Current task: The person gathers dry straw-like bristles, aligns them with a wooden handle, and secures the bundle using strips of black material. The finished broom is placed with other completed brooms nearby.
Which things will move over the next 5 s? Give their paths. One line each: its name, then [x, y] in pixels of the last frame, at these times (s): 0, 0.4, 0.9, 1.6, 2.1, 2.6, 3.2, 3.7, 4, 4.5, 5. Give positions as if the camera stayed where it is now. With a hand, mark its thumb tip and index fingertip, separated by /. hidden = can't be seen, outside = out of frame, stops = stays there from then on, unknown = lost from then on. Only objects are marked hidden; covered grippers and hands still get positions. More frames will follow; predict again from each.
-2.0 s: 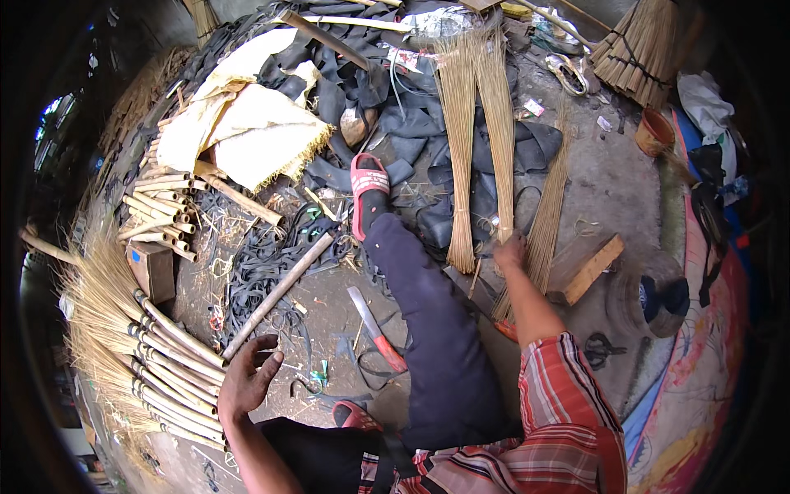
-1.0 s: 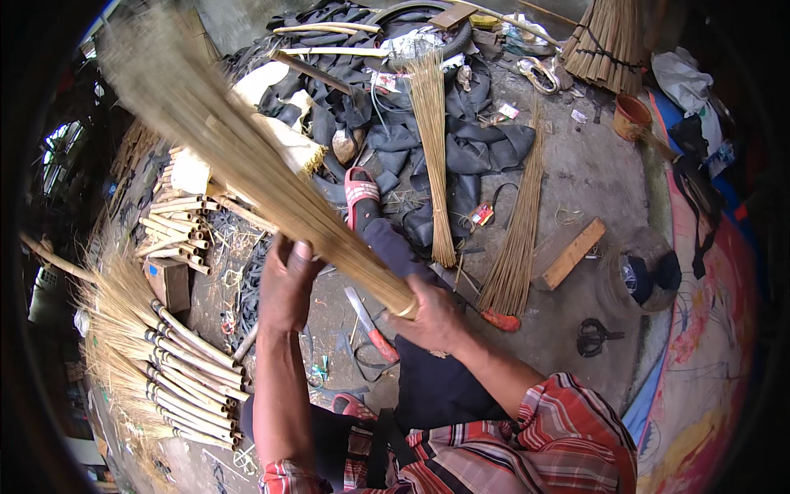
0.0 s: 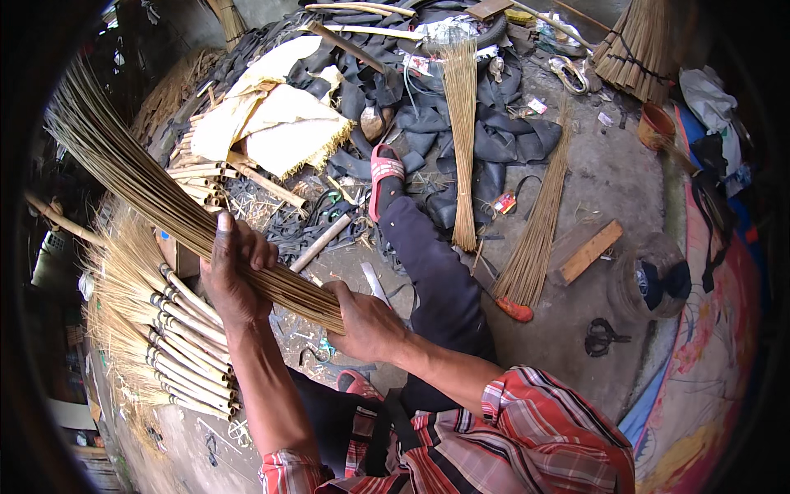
straw bristle bundle: [185, 220] [212, 238] [263, 226] [445, 174] [195, 200] [346, 245] [348, 254] [347, 254] [342, 256] [333, 257] [323, 256]
straw bristle bundle: hidden hidden hidden hidden hidden hidden hidden hidden hidden [357, 244] [559, 165]
left hand: [221, 215]/[232, 231] [200, 213]/[215, 207] [273, 200]/[271, 214] [359, 296]/[352, 275] [223, 283]/[214, 280] [379, 296]/[370, 301] [362, 300]/[365, 302] [365, 302]/[367, 305] [362, 305]/[365, 307] [360, 297]/[357, 312] [350, 280]/[351, 295]
right hand: [334, 328]/[333, 289] [329, 336]/[325, 284] [320, 332]/[320, 299] [394, 197]/[405, 187] [506, 183]/[504, 180] [348, 289]/[358, 297] [361, 293]/[362, 296] [362, 292]/[361, 295] [361, 293]/[362, 298] [360, 274]/[362, 278] [534, 219]/[535, 220]

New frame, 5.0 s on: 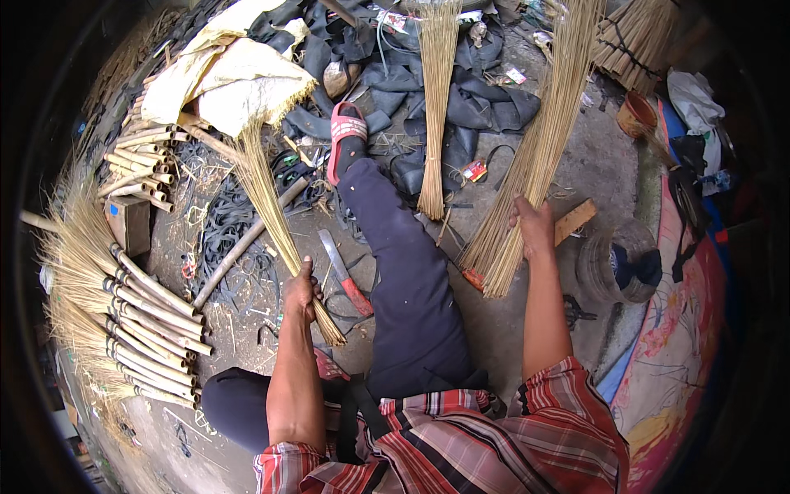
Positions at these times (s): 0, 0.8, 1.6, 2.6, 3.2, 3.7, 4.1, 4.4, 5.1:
straw bristle bundle: [278, 228] [244, 143] [169, 219] [164, 214] [103, 321] [96, 394] [62, 345] [66, 324] [189, 201]
straw bristle bundle: [546, 142] [486, 190] stops
left hand: [308, 255]/[310, 271] [308, 233]/[295, 218] [246, 226]/[258, 238] [256, 243]/[267, 249] [176, 298]/[201, 310] [129, 355]/[153, 361] [134, 339]/[159, 331] [134, 339]/[167, 337] [204, 406]/[203, 398]
right hand: [515, 196]/[516, 197] [208, 194]/[205, 192] [233, 238]/[244, 173] [308, 303]/[313, 296] [259, 330]/[256, 309] [205, 264]/[188, 278] [217, 346]/[192, 311] [241, 350]/[233, 331] [312, 272]/[311, 267]

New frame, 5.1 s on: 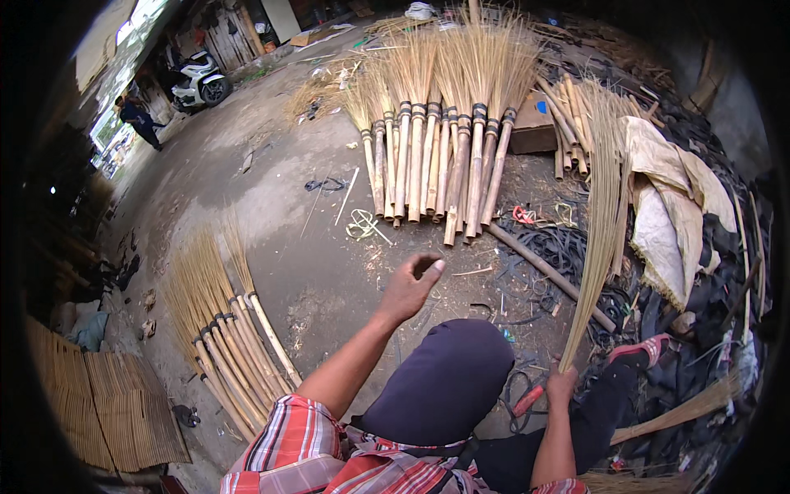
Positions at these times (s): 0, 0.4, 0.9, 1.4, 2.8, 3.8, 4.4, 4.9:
straw bristle bundle: [601, 228] [594, 273] [583, 260] [595, 242] [495, 220] [496, 227] [476, 216] [524, 210]
bamboo broom handle with bristle tuft: [265, 324] [265, 324] [274, 333] [310, 240] [535, 305] [539, 324] hidden hidden
left hand: [437, 270]/[437, 263] [305, 393]/[293, 399] [325, 385]/[319, 389] [381, 265]/[374, 262] [526, 258]/[526, 262] [525, 281]/[520, 272] [507, 283]/[501, 281] [493, 160]/[491, 151]
right hand: [553, 361]/[555, 358] [547, 379]/[550, 376] [548, 383]/[551, 382] [553, 375]/[557, 372] [522, 313]/[538, 313] [501, 307]/[502, 294] [486, 315]/[492, 302] [519, 304]/[524, 297]

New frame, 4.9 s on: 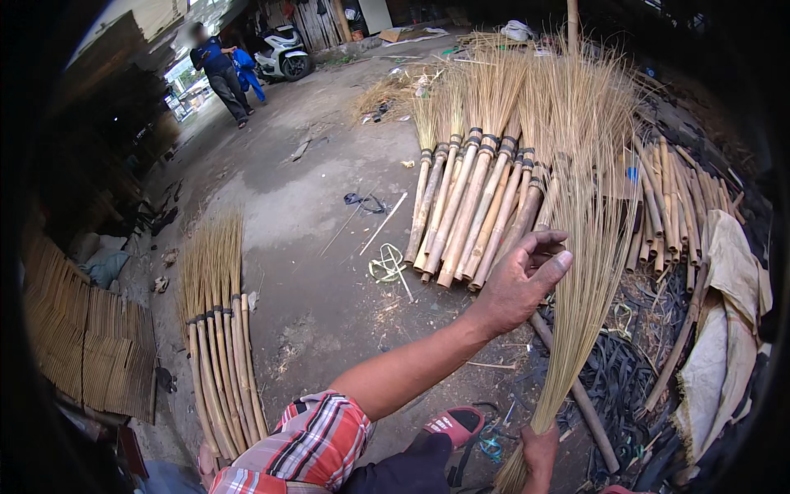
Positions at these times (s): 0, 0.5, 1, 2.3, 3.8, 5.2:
straw bristle bundle: [578, 315] [526, 317] [517, 321] [515, 323] [394, 394] [462, 421]
bamboo broom handle with bristle tuft: hidden hidden hidden hidden [600, 454] [593, 421]
left hand: [559, 267]/[561, 244] [534, 403]/[531, 392] [521, 403]/[518, 394] [524, 407]/[522, 390] [455, 430]/[463, 413] [453, 435]/[456, 413]
right hand: [524, 428]/[534, 419] [493, 423]/[503, 409] [481, 427]/[496, 414] [485, 431]/[497, 416] [489, 426]/[490, 425] [506, 484]/[513, 483]

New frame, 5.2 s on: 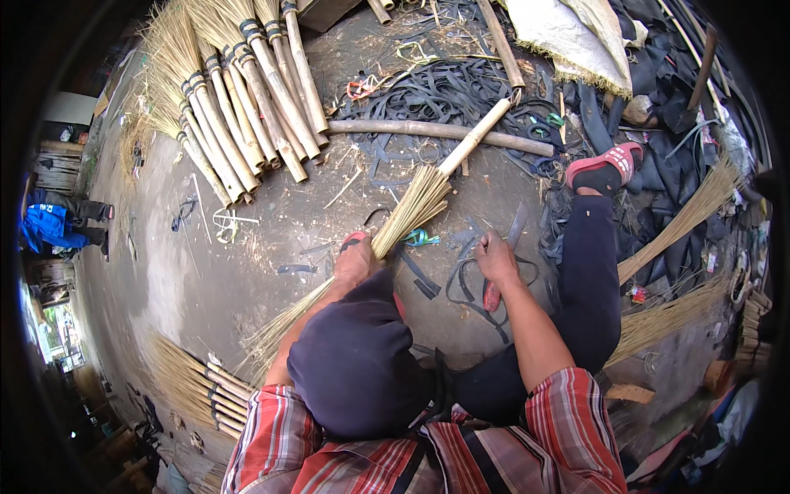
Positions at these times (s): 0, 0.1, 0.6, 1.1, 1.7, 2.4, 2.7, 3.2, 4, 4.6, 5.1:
straw bristle bundle: [377, 247] [375, 251] [368, 258] [356, 274] [353, 269] [363, 256] [360, 272] [368, 261] [347, 288] stops
bamboo broom handle with bristle tuft: [475, 136] [476, 140] [475, 140] [476, 141] [474, 136] [485, 117] [488, 131] [486, 134] [487, 144] [494, 143] [494, 144]
black rubber strip: [467, 282] [467, 282] [452, 278] [389, 255] [392, 254] [393, 240] [394, 254] [402, 256] [395, 250] [406, 247] [403, 242]
left hand: [384, 263]/[367, 247] [385, 263]/[368, 249] [386, 264]/[370, 249] [377, 257]/[360, 229] [384, 260]/[376, 244] [392, 254]/[378, 243] [398, 258]/[386, 248] [408, 256]/[386, 243] [416, 258]/[396, 240] [411, 254]/[404, 236] [416, 249]/[402, 243]
right hand: [476, 250]/[482, 243] [475, 250]/[479, 240] [443, 242]/[439, 237] [387, 248]/[396, 255] [406, 265]/[406, 273] [408, 238]/[417, 236] [375, 222]/[385, 236] [423, 278]/[416, 281] [427, 237]/[429, 233] [411, 242]/[416, 229] [410, 249]/[410, 246]

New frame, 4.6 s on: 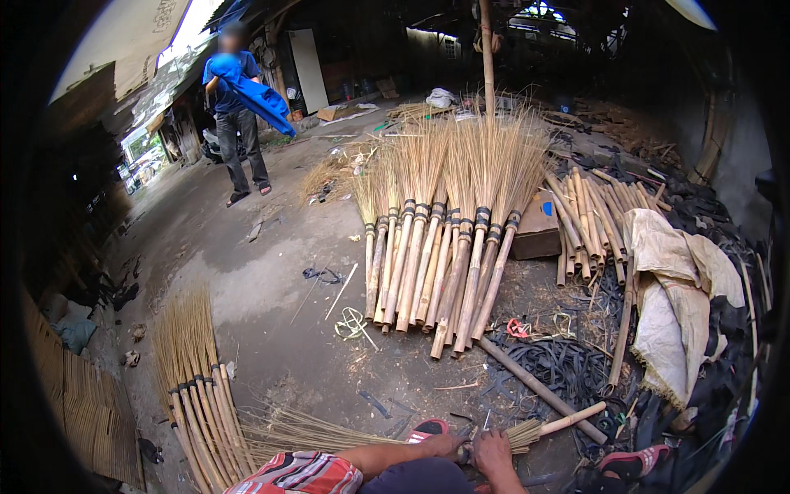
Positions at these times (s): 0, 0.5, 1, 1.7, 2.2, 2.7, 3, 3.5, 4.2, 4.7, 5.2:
left hand: [460, 458]/[463, 444] [467, 458]/[458, 447] stops
right hand: [470, 451]/[480, 445] [465, 455]/[465, 453] [463, 462]/[468, 461] [463, 463]/[466, 463] [460, 465]/[460, 463] [458, 467]/[459, 468] [448, 456]/[448, 459] [446, 446]/[447, 449] [445, 456]/[446, 459] [441, 460]/[444, 464] [516, 336]/[545, 284]

